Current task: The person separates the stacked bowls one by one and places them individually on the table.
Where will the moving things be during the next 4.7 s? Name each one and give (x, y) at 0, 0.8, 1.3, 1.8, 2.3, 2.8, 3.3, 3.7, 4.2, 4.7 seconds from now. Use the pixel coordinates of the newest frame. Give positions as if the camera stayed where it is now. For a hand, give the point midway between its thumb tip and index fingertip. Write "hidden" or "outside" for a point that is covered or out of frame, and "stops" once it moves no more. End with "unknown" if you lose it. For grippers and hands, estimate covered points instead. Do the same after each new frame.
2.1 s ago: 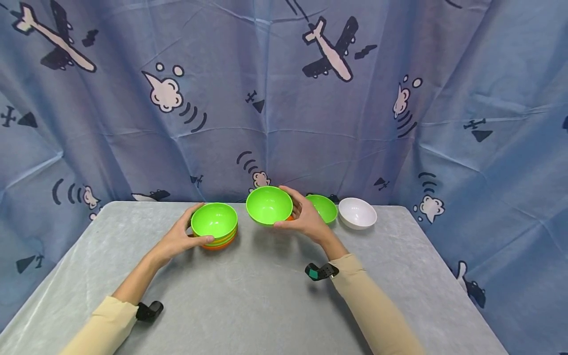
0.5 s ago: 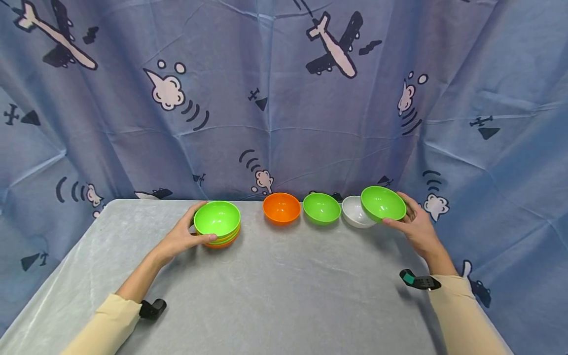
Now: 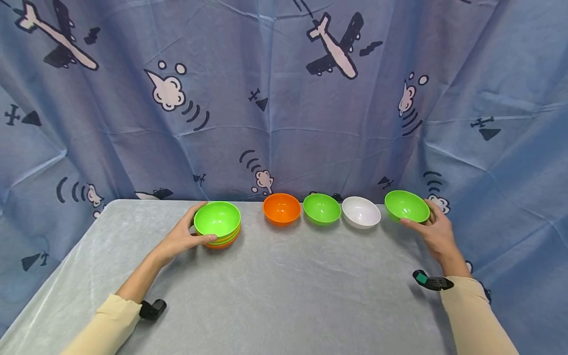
green plastic bowl: (406, 207) (401, 217) stops
right hand: (422, 208) (418, 217) (420, 214) (416, 200) (391, 200) (361, 207) (340, 208) (319, 207) (283, 214) (254, 218)

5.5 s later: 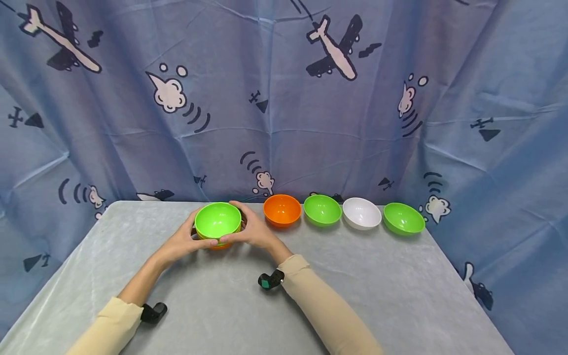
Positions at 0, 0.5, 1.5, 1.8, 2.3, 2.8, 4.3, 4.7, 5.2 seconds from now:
green plastic bowl: (218, 221) (218, 221) (241, 211) (257, 214) (277, 228) (286, 242) (287, 248) stops
right hand: (236, 219) (235, 218) (259, 208) (273, 212) (292, 226) (302, 240) (324, 227) (324, 216) (298, 212)

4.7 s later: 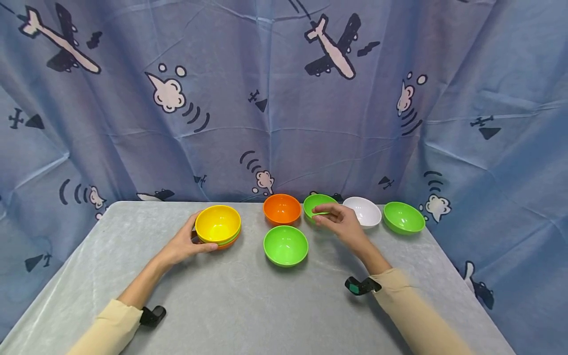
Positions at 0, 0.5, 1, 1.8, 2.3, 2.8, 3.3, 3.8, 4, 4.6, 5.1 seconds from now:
yellow plastic bowl: (217, 224) (217, 224) (217, 224) (218, 224) (218, 225) (218, 225) (218, 224) (216, 217) (214, 215) (230, 211) (264, 211)
right hand: (324, 215) (297, 211) (261, 211) (240, 219) (238, 223) (234, 223) (234, 221) (232, 215) (230, 213) (248, 209) (281, 210)

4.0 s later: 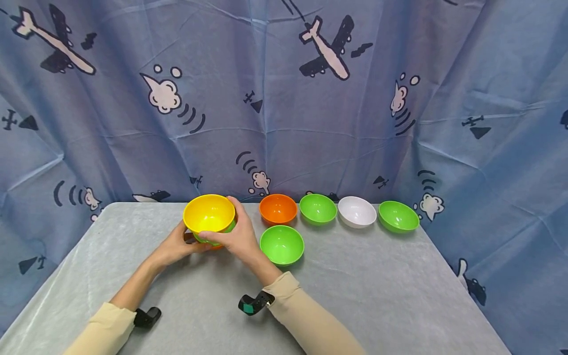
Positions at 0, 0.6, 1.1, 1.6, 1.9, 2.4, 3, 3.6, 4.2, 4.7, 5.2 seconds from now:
yellow plastic bowl: (209, 215) (225, 211) (260, 211) (286, 217) (303, 218) (327, 226) (335, 237) (329, 243) stops
right hand: (225, 213) (244, 209) (276, 209) (302, 214) (317, 217) (342, 225) (350, 235) (344, 241) (342, 243) (358, 218) (336, 212)

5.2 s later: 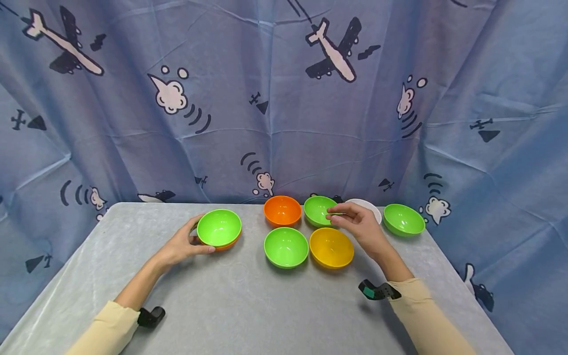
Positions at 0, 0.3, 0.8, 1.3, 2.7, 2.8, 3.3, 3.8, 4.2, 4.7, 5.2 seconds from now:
right hand: (341, 214) (322, 207) (282, 204) (245, 221) (237, 226) (236, 226) (235, 227) (234, 227) (233, 224) (233, 218) (235, 217)

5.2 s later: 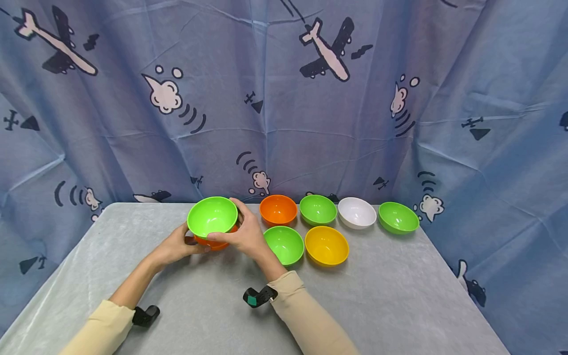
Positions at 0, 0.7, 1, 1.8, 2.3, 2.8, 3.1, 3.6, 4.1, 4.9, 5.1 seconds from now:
green plastic bowl: (213, 217) (231, 222) (248, 222) (311, 222) (346, 220) (371, 230) (374, 238) (373, 247) stops
right hand: (230, 215) (249, 219) (265, 220) (327, 220) (361, 219) (386, 229) (389, 237) (388, 246) (387, 247) (388, 240) (386, 242)

